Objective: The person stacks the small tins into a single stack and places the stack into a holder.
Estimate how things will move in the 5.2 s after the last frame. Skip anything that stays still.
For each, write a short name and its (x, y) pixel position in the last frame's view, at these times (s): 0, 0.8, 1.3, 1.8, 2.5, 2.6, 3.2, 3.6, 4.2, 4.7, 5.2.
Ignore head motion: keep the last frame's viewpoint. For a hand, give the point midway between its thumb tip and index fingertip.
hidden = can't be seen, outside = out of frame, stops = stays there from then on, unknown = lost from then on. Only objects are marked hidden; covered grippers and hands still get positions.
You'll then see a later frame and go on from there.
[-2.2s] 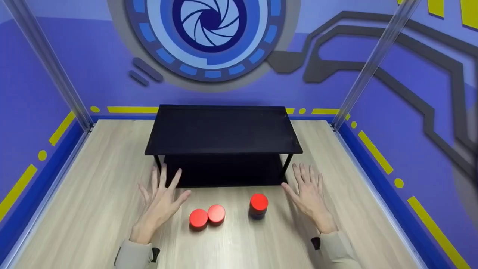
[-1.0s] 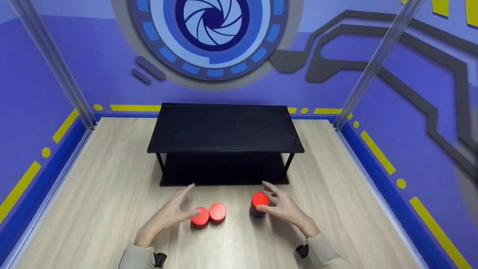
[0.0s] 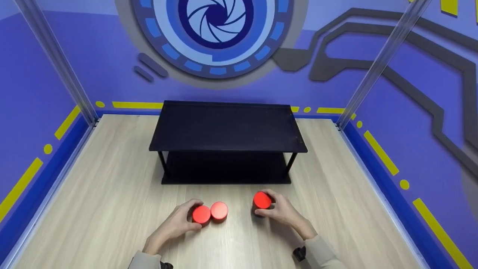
small round red tin: (202, 215) (198, 207) (202, 198) (211, 193) (227, 190) (229, 190) (245, 190) (254, 192) (261, 193) (263, 196) (264, 197)
left hand: (205, 217) (203, 209) (206, 201) (215, 196) (231, 193) (234, 192) (250, 192) (259, 195) (265, 195) (267, 198) (268, 198)

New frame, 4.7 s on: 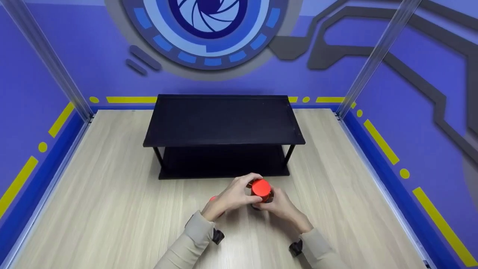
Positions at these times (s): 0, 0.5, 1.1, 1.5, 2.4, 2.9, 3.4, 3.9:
small round red tin: (214, 200) (214, 200) (214, 200) (214, 203) (215, 206) (217, 205) (223, 198) (229, 191)
left hand: (265, 191) (266, 191) (265, 192) (253, 193) (224, 207) (224, 208) (229, 200) (235, 193)

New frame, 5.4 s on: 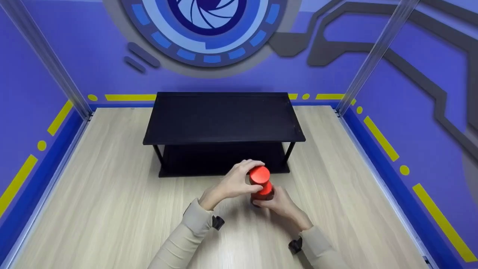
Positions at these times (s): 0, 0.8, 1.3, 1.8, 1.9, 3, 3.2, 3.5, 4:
small round red tin: (264, 189) (264, 189) (264, 189) (262, 192) (262, 192) (252, 183) (251, 178) (249, 170) (247, 156)
small round red tin: (259, 176) (263, 182) (264, 182) (264, 182) (264, 182) (256, 172) (254, 167) (253, 158) (251, 143)
stacked pair of red and dark tins: (259, 200) hidden hidden (260, 201) (260, 201) (250, 191) (249, 187) (247, 180) (245, 167)
left hand: (266, 178) (271, 184) (266, 185) (258, 203) (259, 201) (253, 193) (251, 189) (249, 184) (247, 172)
right hand: (259, 198) (258, 196) (259, 196) (260, 200) (261, 200) (254, 194) (253, 191) (252, 185) (250, 174)

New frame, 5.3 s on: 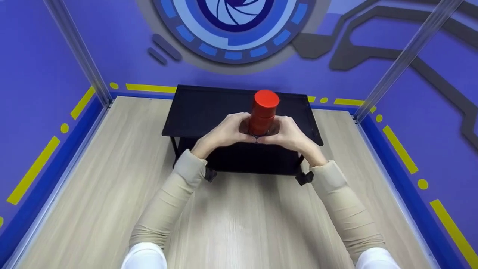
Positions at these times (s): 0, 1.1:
small round red tin: (262, 117) (259, 106)
small round red tin: (265, 102) (261, 92)
stacked pair of red and dark tins: (258, 129) (256, 118)
left hand: (259, 135) (256, 124)
right hand: (262, 136) (256, 125)

